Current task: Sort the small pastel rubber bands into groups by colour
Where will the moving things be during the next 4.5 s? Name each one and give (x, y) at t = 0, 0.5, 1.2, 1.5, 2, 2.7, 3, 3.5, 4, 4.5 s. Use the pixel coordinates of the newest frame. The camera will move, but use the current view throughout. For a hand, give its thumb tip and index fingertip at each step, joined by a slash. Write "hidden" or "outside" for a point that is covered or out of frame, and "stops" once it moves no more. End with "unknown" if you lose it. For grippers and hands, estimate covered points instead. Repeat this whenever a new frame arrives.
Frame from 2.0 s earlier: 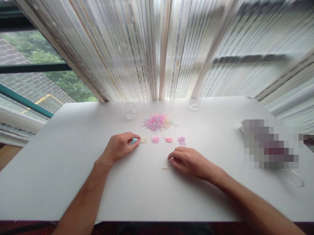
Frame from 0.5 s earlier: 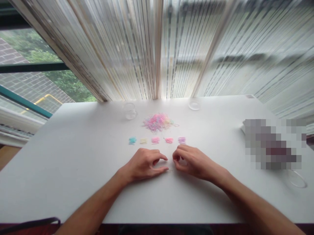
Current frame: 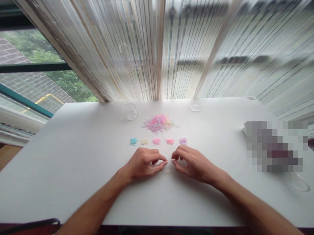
pale yellow rubber band: (169, 162) (169, 160) (168, 158) (168, 156) (168, 159) (167, 179) (168, 183) (166, 180) (161, 164) (155, 143)
left hand: (164, 162)/(165, 163) (164, 160)/(166, 160) (162, 158)/(165, 159) (163, 162)/(165, 156) (165, 161)/(167, 163) (163, 184)/(164, 184) (164, 185)/(166, 185) (162, 183)/(166, 181) (159, 164)/(162, 163) (153, 144)/(155, 142)
right hand: (176, 161)/(174, 162) (173, 162)/(172, 162) (173, 159)/(172, 161) (173, 158)/(172, 160) (171, 158)/(170, 161) (171, 185)/(169, 181) (172, 185)/(170, 185) (171, 182)/(169, 183) (174, 176)/(170, 177) (174, 176)/(170, 178)

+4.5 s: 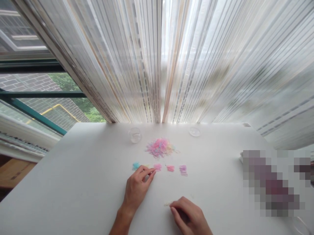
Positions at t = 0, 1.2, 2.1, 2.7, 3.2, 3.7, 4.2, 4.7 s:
pale yellow rubber band: (167, 204) (167, 204) (168, 208) (169, 206) (169, 205) (170, 205) (170, 204) (148, 174)
left hand: (154, 171)/(156, 169) (157, 187)/(161, 184) (163, 209)/(166, 212) (164, 209)/(168, 209) (165, 208)/(167, 208) (165, 207)/(167, 208) (166, 207)/(168, 208) (147, 176)/(149, 175)
right hand: (173, 209)/(170, 211) (181, 201)/(176, 200) (173, 210)/(171, 212) (173, 209)/(171, 211) (173, 209)/(171, 207) (175, 207)/(172, 209) stops

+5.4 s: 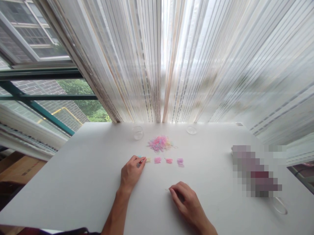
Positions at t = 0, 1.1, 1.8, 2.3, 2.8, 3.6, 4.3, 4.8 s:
pale yellow rubber band: (167, 189) (170, 187) (168, 187) (168, 186) (168, 187) (168, 187) (149, 163) (148, 162)
left hand: (144, 160)/(145, 159) (165, 188)/(167, 189) (165, 189)/(166, 188) (163, 188)/(166, 189) (163, 189)/(165, 189) (165, 189)/(167, 189) (147, 165)/(148, 166) (145, 165)/(146, 164)
right hand: (173, 190)/(170, 194) (177, 186)/(172, 185) (172, 189)/(169, 189) stops

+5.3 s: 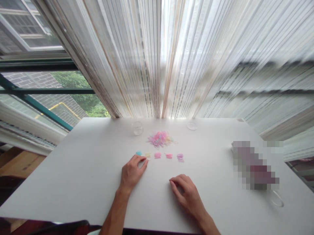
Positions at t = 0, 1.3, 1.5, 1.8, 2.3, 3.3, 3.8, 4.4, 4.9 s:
left hand: (145, 160)/(145, 160) (143, 158)/(144, 158) (143, 159)/(144, 159) (144, 159)/(144, 158) (148, 151)/(149, 152) (154, 137)/(158, 132) (157, 136)/(159, 136) (157, 133)/(159, 134) (158, 136)/(160, 136)
right hand: (173, 182)/(170, 184) (173, 183)/(170, 185) (173, 182)/(170, 184) (173, 182)/(170, 184) (173, 183)/(169, 184) (173, 134)/(170, 132) (168, 134)/(165, 134) stops

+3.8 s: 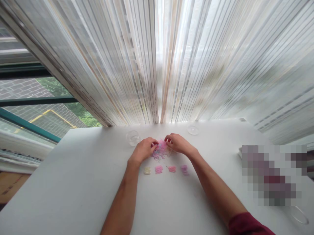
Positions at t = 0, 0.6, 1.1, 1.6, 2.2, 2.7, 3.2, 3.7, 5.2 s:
right hand: (168, 143)/(165, 143) (166, 144)/(164, 144) (166, 144)/(164, 145) (167, 144)/(165, 145) (166, 144)/(164, 146) (166, 149)/(164, 149) (167, 144)/(166, 146) (167, 145)/(165, 146) (169, 148)/(168, 147)

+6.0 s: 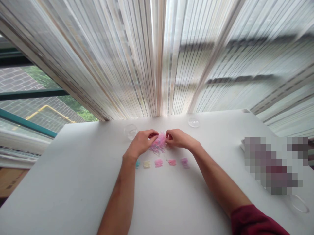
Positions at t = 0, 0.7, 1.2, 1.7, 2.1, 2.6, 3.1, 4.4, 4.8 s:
small bunch of pink and purple rubber bands: hidden (165, 137) (164, 135) (166, 136) (165, 137) (168, 163) (168, 199) (169, 196) (170, 197)
left hand: (158, 136)/(159, 137) (157, 137)/(160, 137) (158, 137)/(161, 136) (159, 138)/(163, 138) (158, 137)/(161, 137) (160, 139)/(164, 139) (171, 158)/(176, 158) (163, 200)/(165, 194) (164, 198)/(166, 196)
right hand: (168, 141)/(167, 140) (168, 136)/(167, 139) (166, 134)/(165, 136) (168, 136)/(167, 137) (166, 136)/(166, 137) (171, 161)/(171, 164) (175, 195)/(175, 192) (179, 194)/(173, 189) (178, 196)/(174, 197)

